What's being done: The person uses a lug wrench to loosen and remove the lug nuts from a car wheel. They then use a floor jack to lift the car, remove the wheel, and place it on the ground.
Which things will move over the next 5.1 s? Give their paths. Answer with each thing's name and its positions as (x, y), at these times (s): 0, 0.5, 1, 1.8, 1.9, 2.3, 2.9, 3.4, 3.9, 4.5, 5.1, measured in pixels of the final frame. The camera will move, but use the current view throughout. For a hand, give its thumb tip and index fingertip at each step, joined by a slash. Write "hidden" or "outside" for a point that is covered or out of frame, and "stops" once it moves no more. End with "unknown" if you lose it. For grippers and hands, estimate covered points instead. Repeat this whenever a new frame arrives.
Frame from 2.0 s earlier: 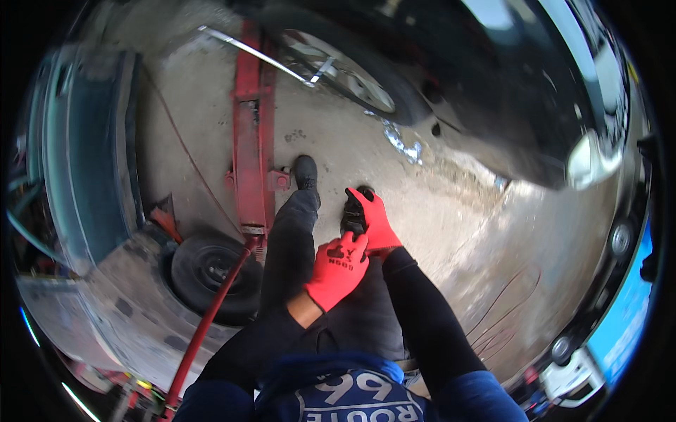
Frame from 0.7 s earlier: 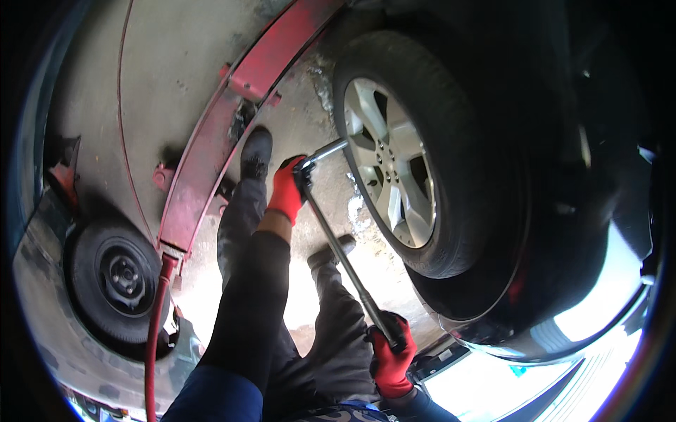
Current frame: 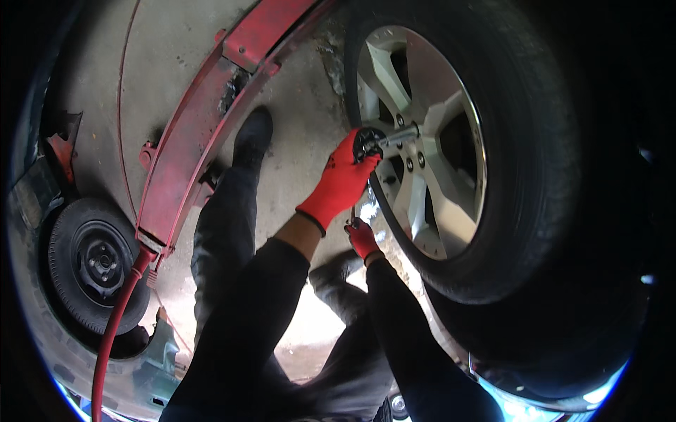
chrome lug wrench with socket: (354, 207) (358, 197) (360, 210) (347, 180) (352, 177) (350, 182) (379, 218) (344, 211) (344, 184) (341, 190) (342, 198)
left hand: (375, 155)/(375, 138) (370, 135)/(363, 135) (365, 129)/(357, 139) (350, 121)/(351, 119) (365, 126)/(363, 122) (359, 121)/(352, 121) (352, 115)/(353, 128) (342, 145)/(341, 145) (341, 142)/(341, 135) (338, 144)/(339, 138) (355, 146)/(350, 141)
right hand: (345, 227)/(348, 223) (342, 221)/(350, 231) (358, 270)/(366, 277) (353, 245)/(357, 239) (349, 226)/(352, 227) (351, 245)/(356, 256) (423, 351)/(413, 330) (353, 278)/(358, 272) (353, 230)/(358, 227) (349, 237)/(354, 233) (333, 216)/(339, 215)

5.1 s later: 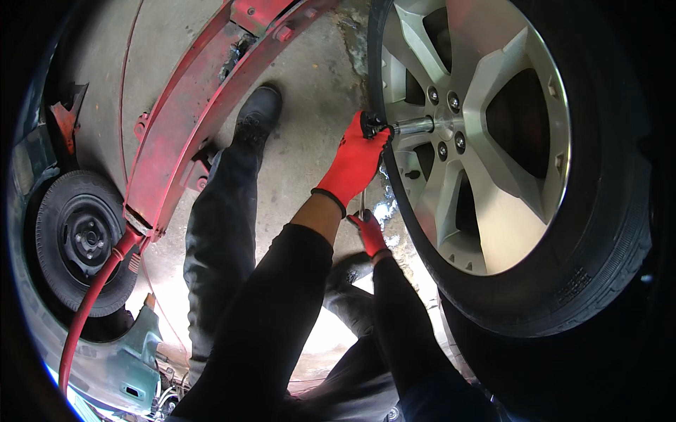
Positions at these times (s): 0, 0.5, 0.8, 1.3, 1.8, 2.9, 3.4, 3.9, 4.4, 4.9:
chrome lug wrench with socket: (363, 196) (410, 128) (388, 217) (363, 245) (382, 210) (376, 255) (387, 220) (409, 258) (483, 87) (323, 186)
left hand: (388, 135)/(383, 129) (400, 128)/(387, 122) (397, 118)/(389, 127) (369, 147)/(373, 149) (419, 156)/(412, 151) (388, 140)/(389, 149) (423, 141)/(414, 139) (426, 153)/(402, 145) (404, 127)/(414, 147) (319, 172)/(323, 185)
right hand: (349, 216)/(355, 217) (355, 209)/(361, 222) (384, 319)/(387, 322) (366, 335)/(371, 332) (366, 239)/(367, 243) (373, 369)/(383, 358) (369, 276)/(373, 284) (412, 337)/(397, 356) unknown

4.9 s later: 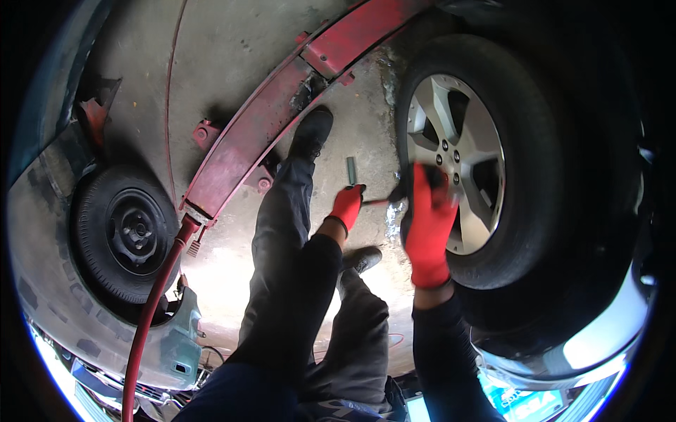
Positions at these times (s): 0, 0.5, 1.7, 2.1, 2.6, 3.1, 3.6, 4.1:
chrome lug wrench with socket: (378, 202) (374, 292) (327, 330) (323, 309) (331, 304) (322, 299) (318, 284) (312, 264)
red floor jack with T-handle: (241, 148) (241, 148) (236, 268) (230, 267) (208, 292) (214, 269) (200, 271) (207, 277)
left hand: (359, 184)/(359, 192) (211, 342)/(213, 333) unknown
right hand: (411, 174)/(405, 174) (377, 306)/(378, 299) (333, 334)/(330, 331) (329, 313)/(325, 310) (329, 311)/(332, 307) (332, 299)/(332, 295) (331, 291)/(333, 287) (319, 290)/(329, 276)

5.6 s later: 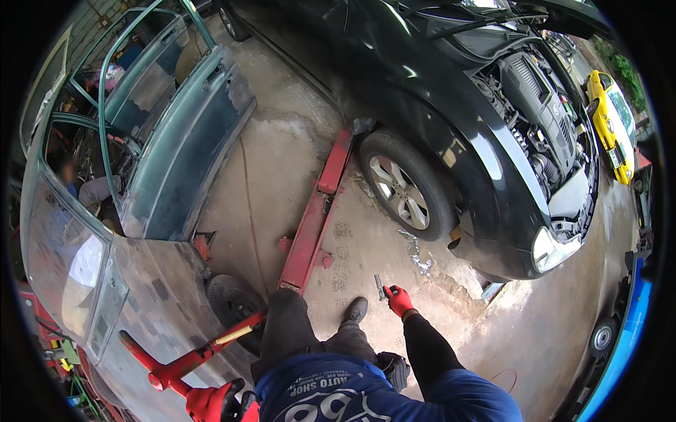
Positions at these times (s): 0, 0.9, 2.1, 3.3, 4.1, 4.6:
chrome lug wrench with socket: (384, 295) (387, 296) (386, 300) (376, 295) (389, 308) (372, 290)
red floor jack with T-handle: (305, 245) (282, 244) (284, 262) (277, 265) (251, 246) (245, 269)
left hand: (247, 399)/(232, 388) (256, 398)/(239, 388) (245, 390)/(225, 376) (251, 397)/(237, 391) (244, 404)/(220, 384) (257, 407)/(234, 393)
right hand: (384, 289)/(386, 295) (391, 286)/(393, 294) (397, 290)/(396, 298) (387, 278)/(385, 286) (397, 290)/(397, 299) (393, 276)/(389, 284)

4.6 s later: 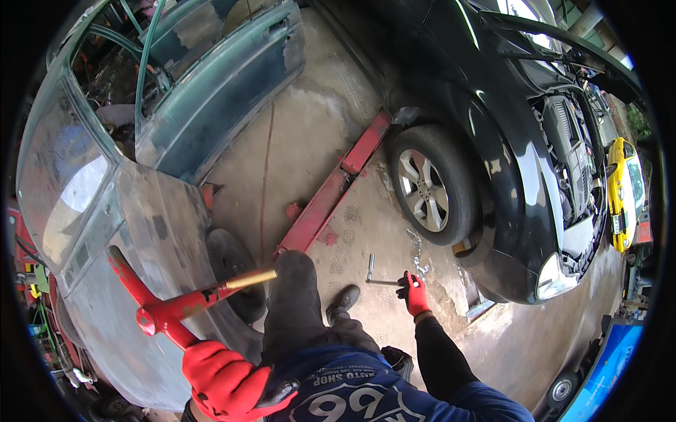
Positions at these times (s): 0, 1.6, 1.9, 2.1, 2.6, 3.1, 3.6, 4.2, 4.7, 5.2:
chrome lug wrench with socket: (384, 282) (391, 281) (388, 284) (373, 298) stops
red floor jack with T-handle: (312, 222) hidden (328, 218) (302, 240) (266, 295) (227, 324) (222, 332) (244, 313) (301, 281) (315, 291)
right hand: (407, 273)/(401, 280) (406, 299)/(407, 297) (408, 299)/(407, 305) (337, 259)/(321, 256) (297, 236)/(228, 230) (263, 309)/(245, 302) (234, 379)/(207, 369) (216, 388)/(201, 377) (261, 297)/(253, 282) (250, 308)/(246, 284)

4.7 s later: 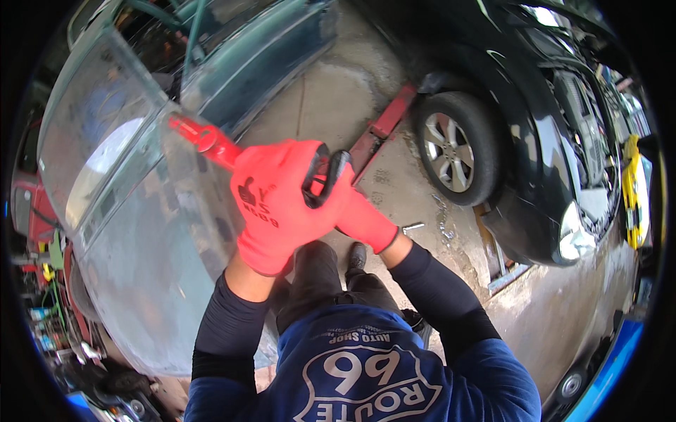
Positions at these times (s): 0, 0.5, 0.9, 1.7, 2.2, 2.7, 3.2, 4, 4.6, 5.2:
red floor jack with T-handle: (362, 153) (376, 161) (312, 201) (320, 192) (365, 139) (306, 191) (299, 207) (335, 149) (284, 203) (306, 189)
left hand: (327, 171)/(319, 157) (323, 191)/(314, 168) (250, 329)/(233, 310) (272, 295)/(251, 277) (351, 165)/(338, 159) (252, 326)/(232, 307) (209, 380)/(203, 363) (358, 194)/(341, 187) (227, 379)/(212, 358) (260, 340)/(236, 324)
right hand: (313, 193)/(303, 186) (305, 194)/(300, 177) (248, 283)/(254, 281) (266, 262)/(264, 255) (320, 191)/(308, 177) (252, 282)/(260, 281) (229, 338)/(234, 330) (330, 232)/(313, 212) (240, 329)/(242, 320) (270, 298)/(258, 286)

